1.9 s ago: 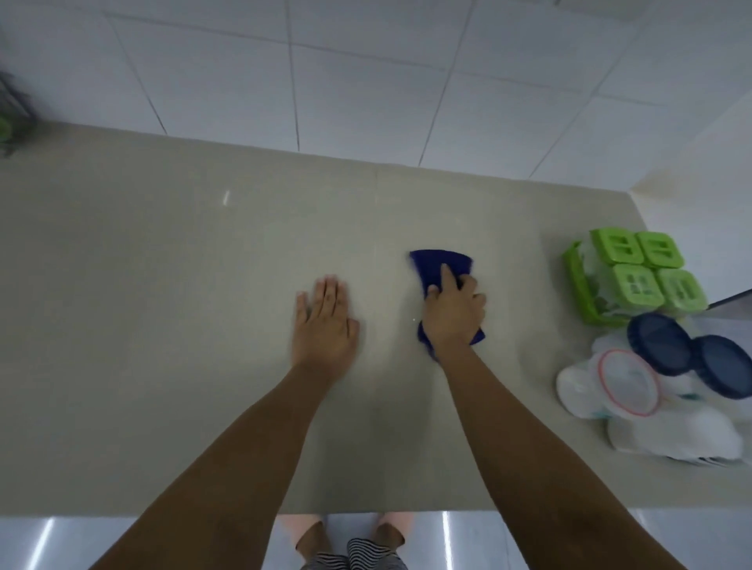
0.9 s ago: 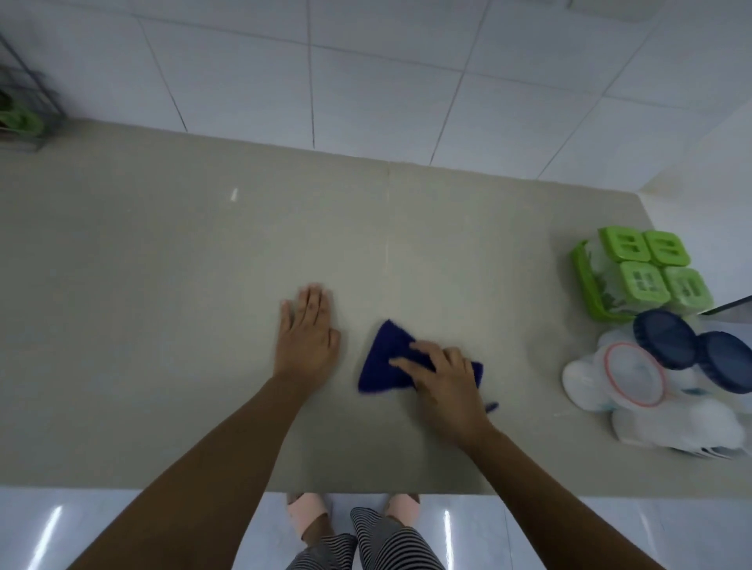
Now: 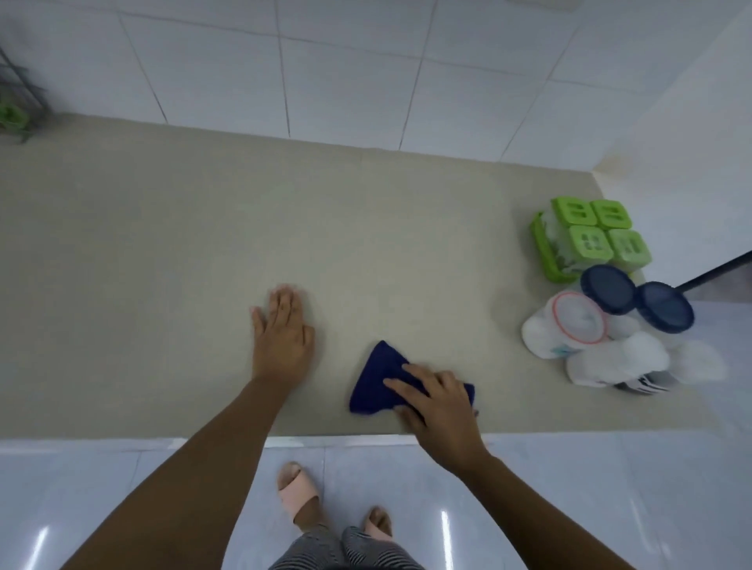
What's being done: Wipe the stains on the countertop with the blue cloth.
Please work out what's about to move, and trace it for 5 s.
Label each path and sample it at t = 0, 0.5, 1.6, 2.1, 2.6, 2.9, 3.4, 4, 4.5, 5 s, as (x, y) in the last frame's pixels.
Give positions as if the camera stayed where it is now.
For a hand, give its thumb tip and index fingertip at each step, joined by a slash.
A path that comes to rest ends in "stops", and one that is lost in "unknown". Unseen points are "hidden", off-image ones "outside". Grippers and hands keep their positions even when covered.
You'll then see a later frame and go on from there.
blue cloth: (399, 385) (412, 307) (379, 391) (343, 276) (289, 392) (326, 347) (340, 415) (461, 323) (418, 386) (424, 402)
left hand: (305, 324)/(292, 293) (245, 386)/(225, 351) (133, 367)/(124, 333) (129, 371)/(123, 332) (122, 372)/(123, 332) (127, 379)/(125, 340) (173, 367)/(169, 331) (322, 370)/(312, 335) stops
right hand: (399, 405)/(390, 381) (399, 312)/(405, 290) (383, 413)/(371, 383) (331, 279)/(344, 259) (291, 413)/(279, 387) (312, 367)/(315, 341) (341, 436)/(327, 409) (456, 327)/(454, 306) (416, 399)/(395, 379) (421, 416)/(398, 379)

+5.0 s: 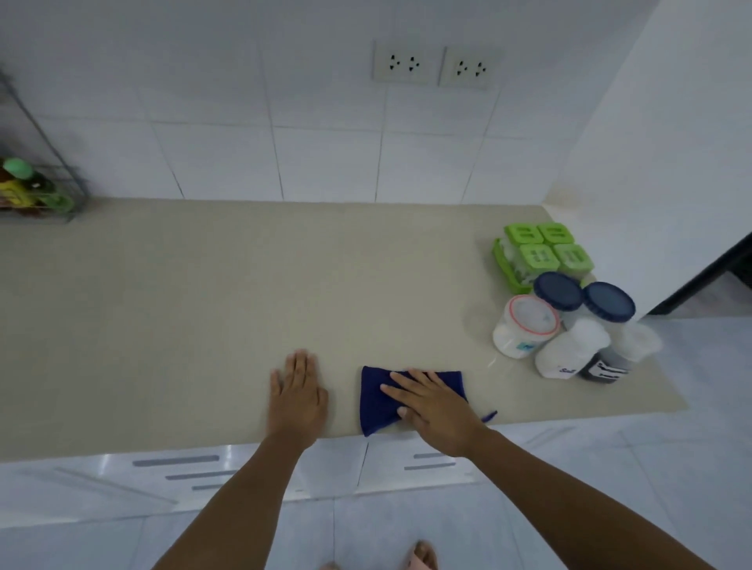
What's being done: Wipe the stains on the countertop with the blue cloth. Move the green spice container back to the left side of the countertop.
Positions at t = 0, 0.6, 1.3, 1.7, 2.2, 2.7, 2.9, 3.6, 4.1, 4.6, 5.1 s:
blue cloth: (405, 397) (425, 398) stops
green spice container set: (541, 255) (541, 255) (527, 258) (523, 266) (495, 260) (392, 234) (341, 232) (276, 231) (273, 226) (268, 215) (260, 217)
left hand: (318, 382)/(306, 351) (364, 322)/(354, 295) (528, 247)/(501, 237) (537, 248)/(509, 258) (500, 247)/(494, 257) (380, 220)/(376, 226) (316, 216)/(313, 224) (238, 207)/(237, 215) (232, 198)/(236, 208) (247, 198)/(229, 191) (420, 219)/(404, 202)
right hand: (401, 405)/(383, 382) (439, 336)/(436, 309) (568, 237)/(579, 239) (574, 243)/(570, 265) (539, 237)/(539, 253) (424, 214)/(428, 227) (364, 213)/(371, 226) (285, 207)/(294, 220) (279, 201)/(293, 219) (305, 205)/(335, 203) (494, 223)/(519, 202)

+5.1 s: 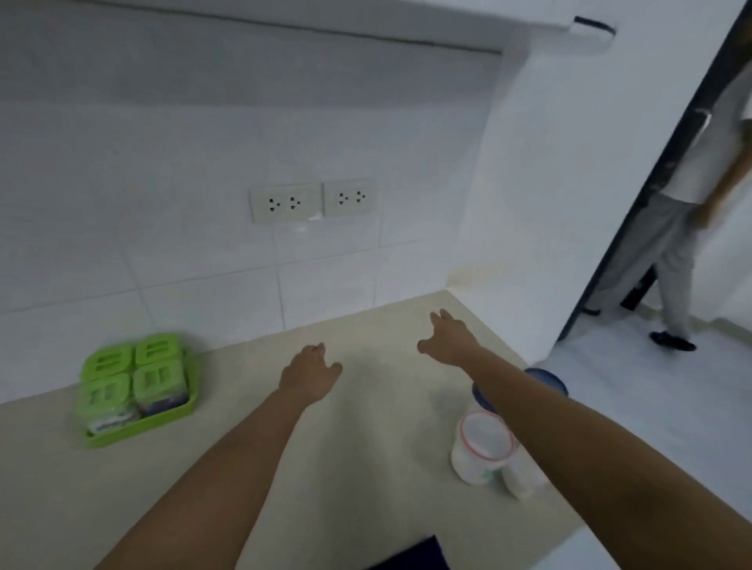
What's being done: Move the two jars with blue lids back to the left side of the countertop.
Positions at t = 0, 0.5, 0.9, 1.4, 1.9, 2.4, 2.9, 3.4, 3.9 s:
jar with blue lid: (484, 398) (501, 400) (486, 396) (375, 373) (249, 365) (226, 352) (220, 349) (215, 348) (214, 344)
jar with blue lid: (544, 384) (537, 397) (529, 395) (446, 361) (321, 349) (275, 336) (254, 336) stops
left hand: (341, 360)/(319, 341) (534, 408)/(492, 374) (511, 400)/(475, 371) (401, 369)/(360, 348) (267, 360)/(231, 347) (240, 342)/(210, 330) (232, 343)/(201, 332) (225, 341)/(196, 328) (226, 344)/(191, 322)
right hand: (418, 343)/(433, 313) (549, 415)/(540, 376) (529, 405)/(530, 366) (441, 368)/(449, 339) (310, 357)/(325, 335) (258, 343)/(279, 318) (234, 343)/(257, 322) (228, 342)/(252, 317) (232, 336)/(258, 319)

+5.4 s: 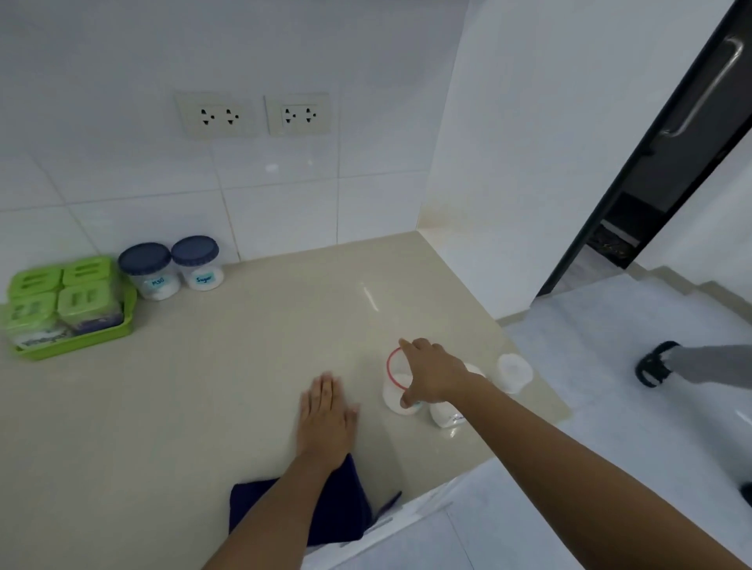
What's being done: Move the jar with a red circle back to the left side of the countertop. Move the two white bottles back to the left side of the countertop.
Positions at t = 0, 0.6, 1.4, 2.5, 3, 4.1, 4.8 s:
jar with red-rimmed lid: (403, 381) (326, 309) (246, 259) (240, 253) stops
white salt bottle: (452, 405) (452, 405) (452, 405) (452, 405) (452, 405) (370, 348) (299, 276)
white-capped peppercorn bottle: (509, 378) (509, 378) (509, 378) (509, 378) (509, 378) (445, 337) (339, 247)
left hand: (354, 402)/(332, 374) (258, 341)/(242, 323) (205, 312)/(190, 302) (231, 297)/(217, 274) (405, 336)/(394, 305) (385, 341)/(378, 308) (298, 270)/(297, 243)
right hand: (401, 403)/(402, 337) (302, 318)/(327, 271) (227, 264)/(249, 231) (275, 254)/(306, 215) (453, 300)/(477, 256) (435, 323)/(434, 296) (338, 248)/(338, 230)

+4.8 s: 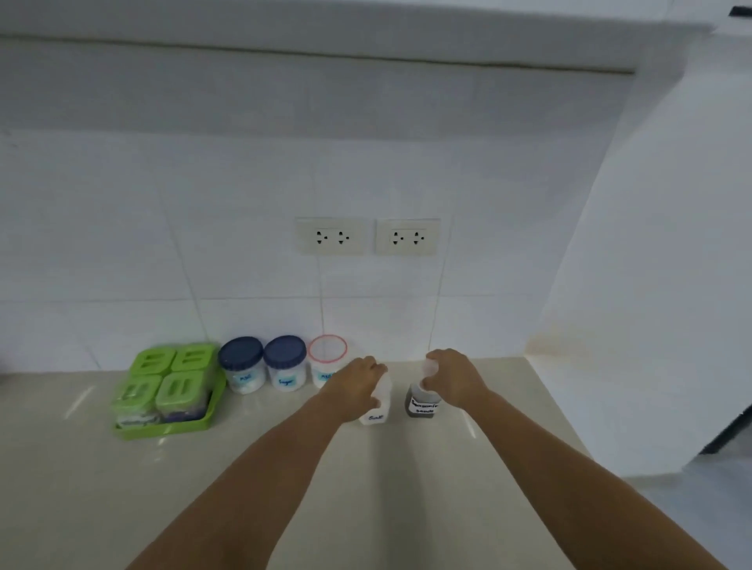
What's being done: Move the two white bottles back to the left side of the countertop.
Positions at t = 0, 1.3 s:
white salt bottle: (377, 398) (368, 350)
white-capped peppercorn bottle: (425, 391) (391, 347)
left hand: (376, 401)/(381, 366) (356, 351)/(359, 322)
right hand: (425, 382)/(429, 358) (391, 339)/(398, 321)

